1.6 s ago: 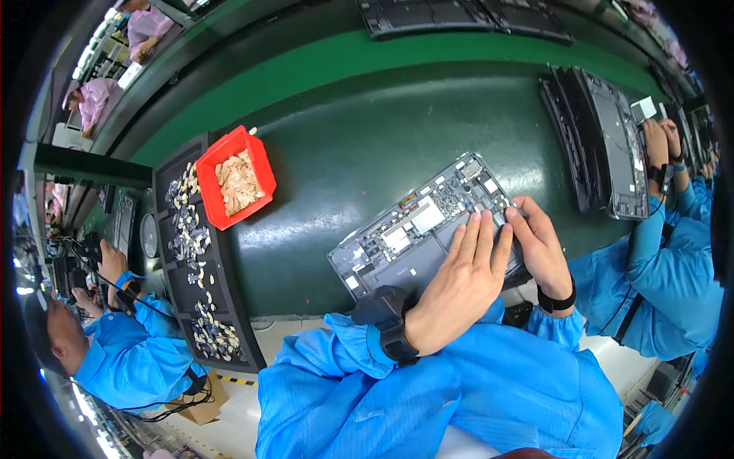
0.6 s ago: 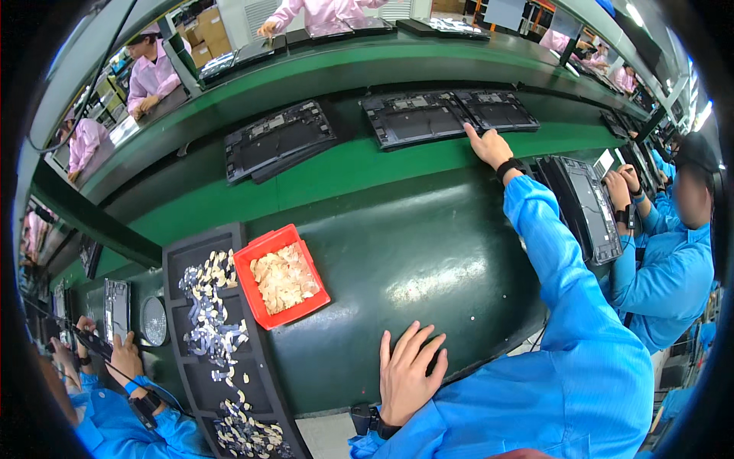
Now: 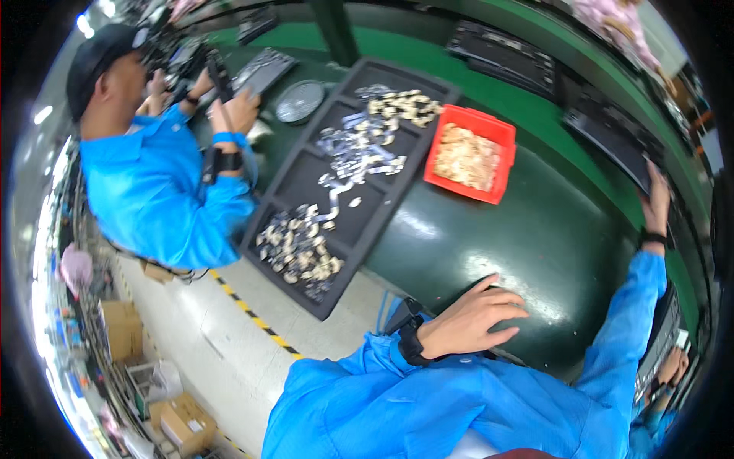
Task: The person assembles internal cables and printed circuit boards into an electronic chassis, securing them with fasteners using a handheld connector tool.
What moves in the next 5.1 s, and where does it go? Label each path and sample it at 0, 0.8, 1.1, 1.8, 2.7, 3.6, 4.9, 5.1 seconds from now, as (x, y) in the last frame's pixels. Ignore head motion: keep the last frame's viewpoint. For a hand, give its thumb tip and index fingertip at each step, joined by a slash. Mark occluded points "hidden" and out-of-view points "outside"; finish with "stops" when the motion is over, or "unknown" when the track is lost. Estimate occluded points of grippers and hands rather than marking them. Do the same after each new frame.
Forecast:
black laptop chassis: (614, 135) (539, 272) (563, 277) (551, 280) (552, 278) (552, 278) (552, 278) (538, 293)
small flex cable: hidden hidden hidden hidden (544, 280) (536, 286) (605, 311) (592, 321)
left hand: (512, 327)/(520, 312) (354, 150)/(342, 138) (327, 130)/(322, 119) (342, 104)/(334, 91) (537, 285)/(547, 266) (522, 293)/(537, 277) (568, 291)/(589, 269) (557, 295)/(579, 276)
right hand: (655, 172)/(652, 166) (588, 311)/(604, 301) (594, 296)/(610, 287) (597, 297)/(606, 286) (544, 298)/(547, 277) (534, 296)/(529, 281) (603, 312)/(606, 291) (593, 324)/(593, 315)

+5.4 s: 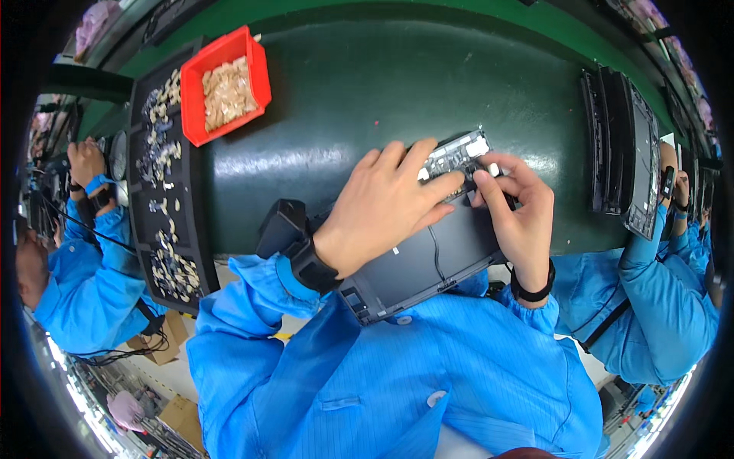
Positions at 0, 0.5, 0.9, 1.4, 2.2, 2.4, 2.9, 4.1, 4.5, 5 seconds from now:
black laptop chassis: (413, 232) (404, 234) (403, 234) (404, 233) (423, 224) (432, 221) (450, 219) (418, 208) (407, 207) (532, 2)
small flex cable: (475, 173) (465, 179) (460, 182) (461, 187) (504, 198) (495, 188) (494, 195) hidden hidden hidden
left hand: (440, 209)/(451, 180) (431, 218)/(444, 190) (431, 217)/(444, 189) (433, 212)/(447, 183) (486, 217)/(495, 198) (479, 216)/(489, 201) (476, 214)/(490, 200) (477, 269)/(482, 203) (469, 267)/(494, 216) (402, 237)/(406, 200)
right hand: (481, 176)/(481, 174) (472, 179)/(474, 182) (470, 179)/(472, 180) (467, 179)/(468, 182) (526, 186)/(533, 158) (536, 185)/(547, 160) (527, 187)/(538, 160) (496, 195)/(499, 185) (501, 188)/(500, 189) (602, 30)/(599, 29)

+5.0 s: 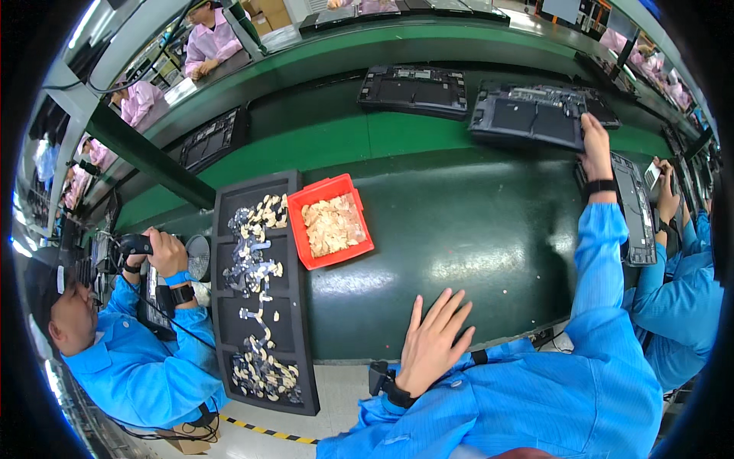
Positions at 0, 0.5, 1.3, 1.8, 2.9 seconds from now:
black laptop chassis: (529, 117) (502, 68) (490, 100) stops
black laptop chassis: (413, 90) (413, 90) (413, 90) (403, 85) (481, 234)
left hand: (471, 331)/(471, 303) (470, 327)/(472, 313) (466, 328)/(469, 318) (401, 321)/(397, 310) (241, 250)/(245, 247)
right hand: (580, 113)/(578, 111) (558, 59)/(552, 58) (443, 89)/(463, 105) (455, 76)/(448, 76) (550, 251)/(546, 237)

